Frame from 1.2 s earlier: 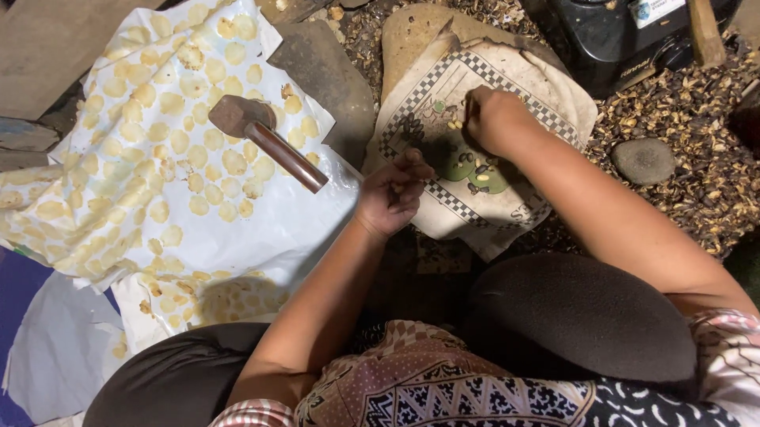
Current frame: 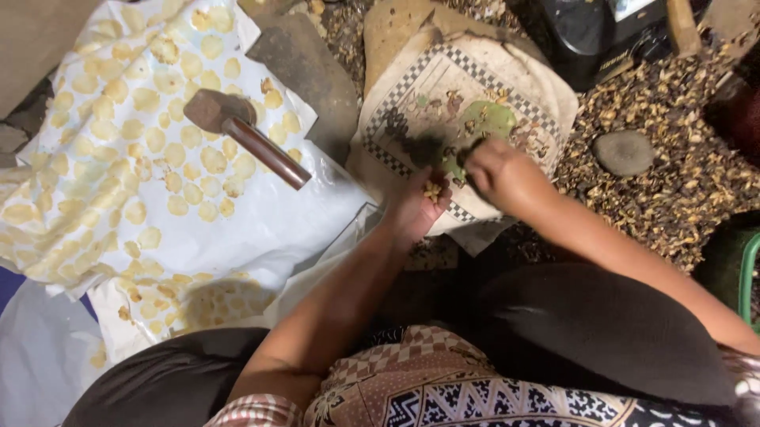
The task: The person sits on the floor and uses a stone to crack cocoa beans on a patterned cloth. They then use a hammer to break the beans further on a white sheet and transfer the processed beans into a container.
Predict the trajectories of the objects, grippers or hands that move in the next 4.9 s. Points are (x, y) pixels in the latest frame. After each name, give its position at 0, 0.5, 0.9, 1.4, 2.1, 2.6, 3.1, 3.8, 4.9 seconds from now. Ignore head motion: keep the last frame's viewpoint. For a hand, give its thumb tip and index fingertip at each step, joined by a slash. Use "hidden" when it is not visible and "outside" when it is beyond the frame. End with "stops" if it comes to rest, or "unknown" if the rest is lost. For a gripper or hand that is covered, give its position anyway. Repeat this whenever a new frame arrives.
hammer with brown handle: (236, 126) (236, 126) (236, 126) (236, 126) (236, 126) (222, 126) (168, 111) (85, 222) (80, 238)
handful of pale peeled beans: (432, 191) (435, 184) (420, 191) (418, 179) (99, 241) hidden hidden hidden hidden
left hand: (429, 161)/(433, 171) (428, 159)/(444, 162) (415, 157)/(427, 168) (417, 153)/(410, 175) (83, 208)/(103, 216) (156, 228)/(165, 219) (166, 228)/(162, 225) (167, 232)/(163, 235) (165, 239)/(161, 232)
right hand: (470, 167)/(468, 164) (467, 157)/(473, 151) (469, 147)/(473, 140) (468, 145)/(468, 140) (443, 163)/(440, 151) (239, 152)/(253, 123) (187, 130)/(203, 109) (119, 229)/(121, 216) (119, 250)/(117, 235)

